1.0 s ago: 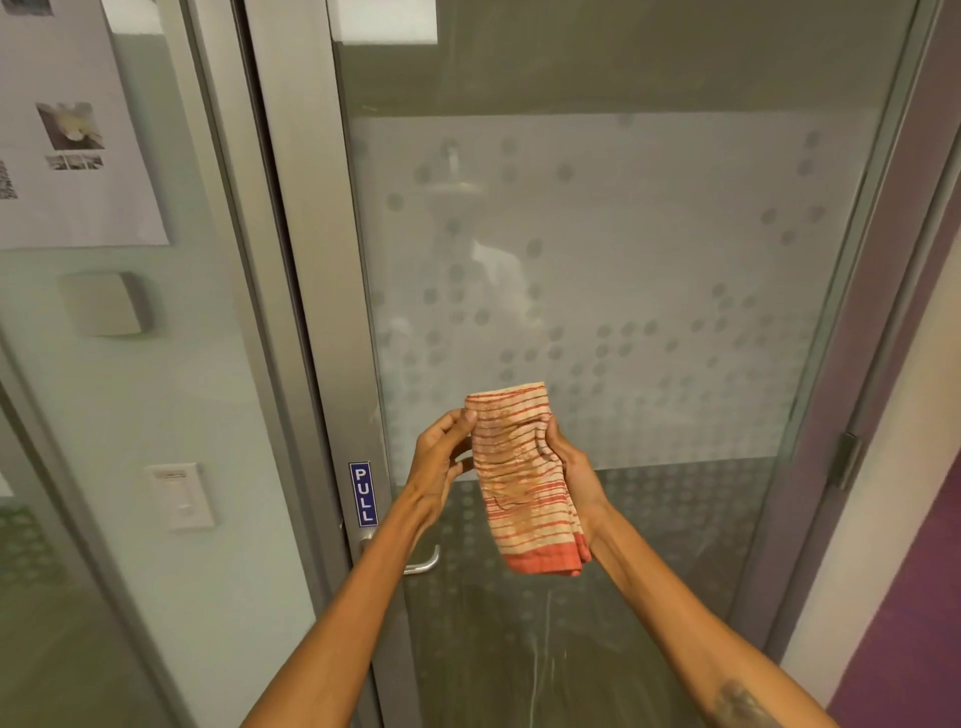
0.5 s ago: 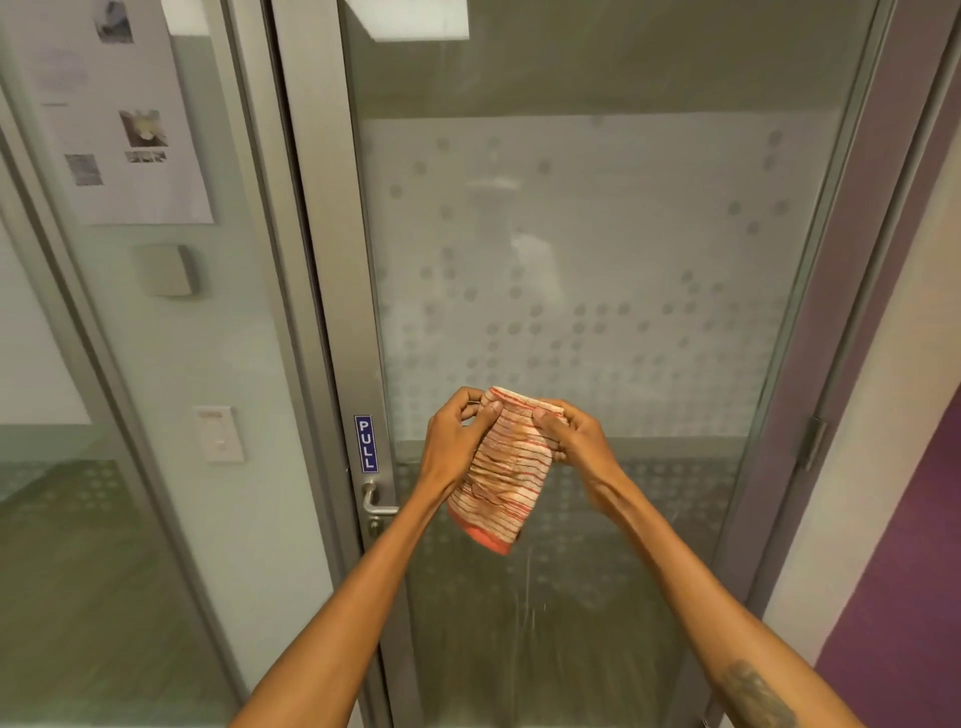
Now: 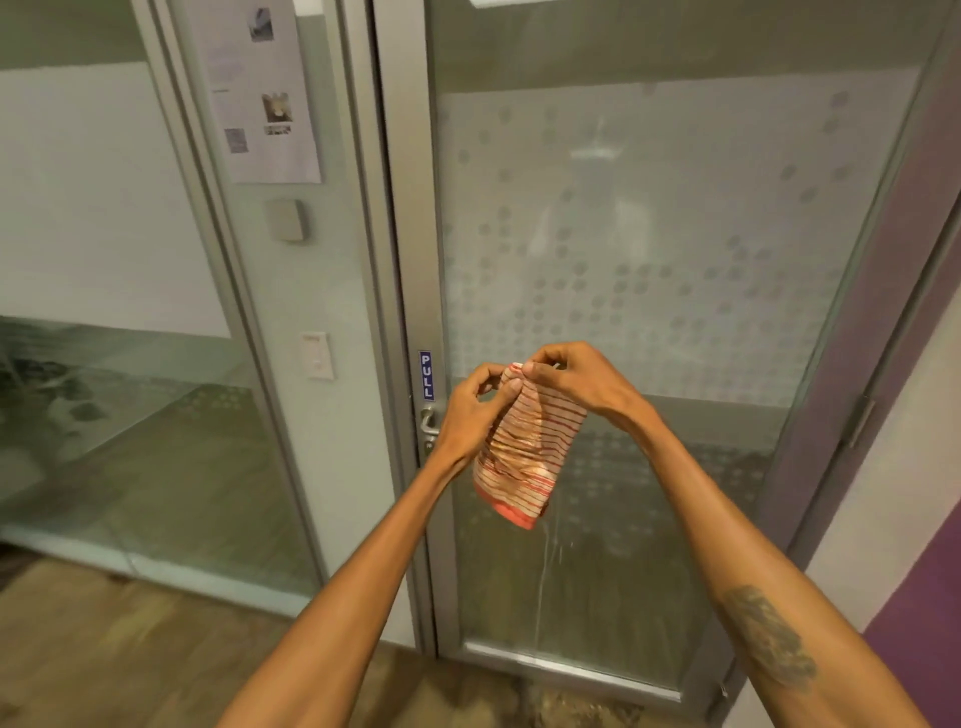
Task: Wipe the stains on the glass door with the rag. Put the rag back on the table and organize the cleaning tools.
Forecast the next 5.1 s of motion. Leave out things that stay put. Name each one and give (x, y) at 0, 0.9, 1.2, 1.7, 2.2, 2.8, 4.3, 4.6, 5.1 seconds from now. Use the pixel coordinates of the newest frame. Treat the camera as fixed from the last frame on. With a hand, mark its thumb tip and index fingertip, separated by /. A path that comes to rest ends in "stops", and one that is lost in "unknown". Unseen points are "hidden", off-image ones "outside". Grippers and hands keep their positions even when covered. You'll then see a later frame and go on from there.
red and cream striped rag: (527, 444) outside hidden hidden hidden hidden hidden hidden hidden
left hand: (514, 383)/(515, 381) outside unknown
right hand: (520, 365)/(521, 378) outside unknown

